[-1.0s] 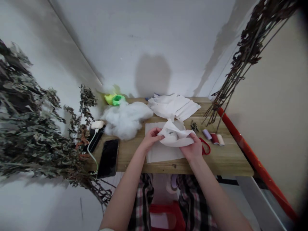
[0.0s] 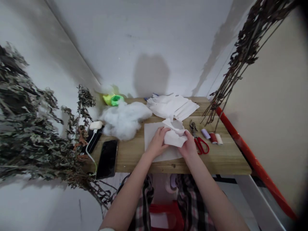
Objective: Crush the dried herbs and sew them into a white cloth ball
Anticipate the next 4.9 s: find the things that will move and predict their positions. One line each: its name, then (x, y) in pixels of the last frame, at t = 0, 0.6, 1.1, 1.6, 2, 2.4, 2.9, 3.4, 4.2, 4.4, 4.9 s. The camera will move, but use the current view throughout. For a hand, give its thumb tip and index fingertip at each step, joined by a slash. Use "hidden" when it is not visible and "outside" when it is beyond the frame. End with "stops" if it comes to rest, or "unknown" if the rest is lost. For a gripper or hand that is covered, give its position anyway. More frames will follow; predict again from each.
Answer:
left hand: (170, 144)/(171, 130) (168, 136)/(166, 137) (171, 139)/(169, 136) (164, 130)/(160, 125) (163, 133)/(166, 131) (163, 133)/(163, 123) (164, 134)/(168, 135) (165, 135)/(169, 135) (171, 144)/(175, 127) (175, 147)/(180, 130) (174, 144)/(179, 134)
right hand: (183, 130)/(180, 128) (183, 130)/(180, 128) (174, 134)/(178, 132) (182, 129)/(179, 126) (182, 129)/(179, 126) (176, 131)/(177, 130) (178, 129)/(177, 129) (176, 130)/(177, 132) (179, 128)/(174, 129) (179, 127)/(175, 126) (185, 127)/(174, 126)

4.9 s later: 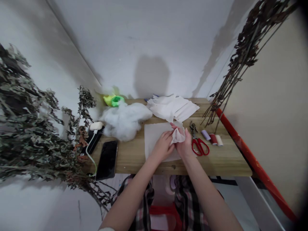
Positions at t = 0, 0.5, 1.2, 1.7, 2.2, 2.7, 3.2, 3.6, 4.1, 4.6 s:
white cloth sheet: (178, 135) (168, 134) (166, 132) (165, 132) (166, 136) stops
left hand: (174, 145)/(179, 135) (167, 134)/(169, 128) (163, 128)/(164, 128) (161, 128)/(160, 128) (158, 132)/(164, 130) (157, 135)/(165, 130) (157, 132)/(162, 127) (158, 135)/(164, 131) (166, 139)/(167, 127) (167, 140)/(166, 128)

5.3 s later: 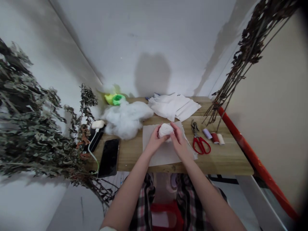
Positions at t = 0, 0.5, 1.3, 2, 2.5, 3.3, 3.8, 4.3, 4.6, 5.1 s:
white cloth sheet: (166, 130) (163, 137) (165, 136) (169, 135) (169, 135) (166, 134) (166, 135) (165, 137) (167, 135) (170, 134)
left hand: (169, 135)/(164, 124) (159, 129)/(166, 131) (162, 129)/(165, 128) (164, 129)/(168, 125) (165, 129)/(168, 131) (165, 131)/(167, 128) (163, 131)/(169, 131) (164, 132)/(165, 129) (168, 132)/(166, 127) (173, 136)/(170, 130)
right hand: (172, 133)/(171, 124) (165, 135)/(162, 131) (159, 137)/(161, 127) (165, 133)/(166, 130) (166, 133)/(166, 130) (164, 135)/(163, 128) (166, 134)/(165, 128) (182, 140)/(184, 135) (188, 141)/(190, 140) (188, 138)/(188, 140)

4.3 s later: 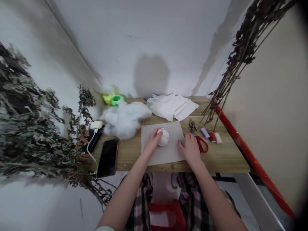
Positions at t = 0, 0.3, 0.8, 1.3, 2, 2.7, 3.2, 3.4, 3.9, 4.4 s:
white cloth sheet: (163, 137) (165, 135) (168, 133) (169, 135) hidden hidden hidden hidden hidden hidden
white cloth sheet: (166, 148) (166, 145) (168, 146) (169, 143) (163, 139) (166, 136) (168, 137) (168, 137) (157, 138) (155, 138)
left hand: (162, 132)/(163, 129) (166, 131)/(164, 127) (171, 135)/(168, 129) (173, 136)/(171, 133) (168, 131)/(168, 131) (166, 130)/(166, 132) (166, 133)/(169, 132) (166, 133)/(168, 132) (161, 132)/(165, 128) (148, 131)/(146, 124)
right hand: (180, 140)/(182, 134) (186, 140)/(187, 140) (185, 138)/(186, 139) (183, 130)/(182, 133) (181, 129)/(181, 130) (176, 129)/(177, 130) (177, 129)/(177, 131) (177, 130)/(175, 129) (167, 136)/(162, 131) (165, 139)/(160, 134)

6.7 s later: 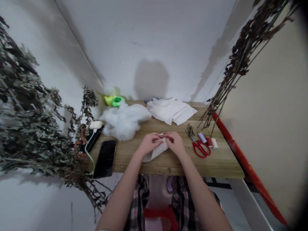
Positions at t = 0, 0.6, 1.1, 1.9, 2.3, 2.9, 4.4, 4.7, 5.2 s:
white cloth sheet: (158, 147) (158, 147) (161, 140) (161, 130) (162, 132) (164, 134) (161, 130) (161, 132) (164, 134)
left hand: (163, 141)/(163, 143) (161, 141)/(158, 141) (163, 134)/(163, 135) (160, 131)/(155, 127) (156, 129)/(158, 124) (164, 133)/(162, 124) (162, 132)/(155, 125) (159, 129)/(157, 124) (162, 132)/(161, 129)
right hand: (167, 139)/(162, 137) (165, 141)/(161, 137) (166, 138)/(163, 133) (163, 142)/(160, 130) (165, 142)/(160, 131) (168, 139)/(163, 134) (165, 139)/(161, 128) (163, 141)/(169, 125) (167, 139)/(167, 130)

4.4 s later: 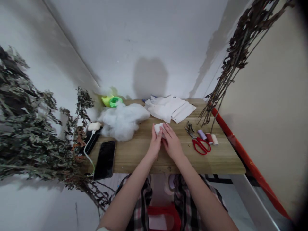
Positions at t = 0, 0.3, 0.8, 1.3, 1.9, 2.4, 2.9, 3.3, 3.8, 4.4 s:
white cloth sheet: (159, 129) (160, 131) (163, 133) (161, 133) (160, 130) (164, 130) (162, 130) (160, 131) (163, 131) (167, 131)
left hand: (161, 131)/(154, 124) (157, 128)/(155, 123) (161, 130)/(160, 128) (166, 133)/(161, 129) (163, 132)/(155, 125) (162, 132)/(160, 125) (168, 135)/(158, 124) (162, 130)/(155, 126) (164, 133)/(159, 124) (167, 136)/(163, 124)
right hand: (164, 138)/(159, 127) (162, 140)/(167, 123) (166, 137)/(166, 128) (166, 138)/(164, 130) (162, 137)/(162, 144) (166, 137)/(165, 141) (167, 137)/(165, 142) (165, 138)/(165, 145) (165, 138)/(164, 143) (170, 132)/(164, 136)

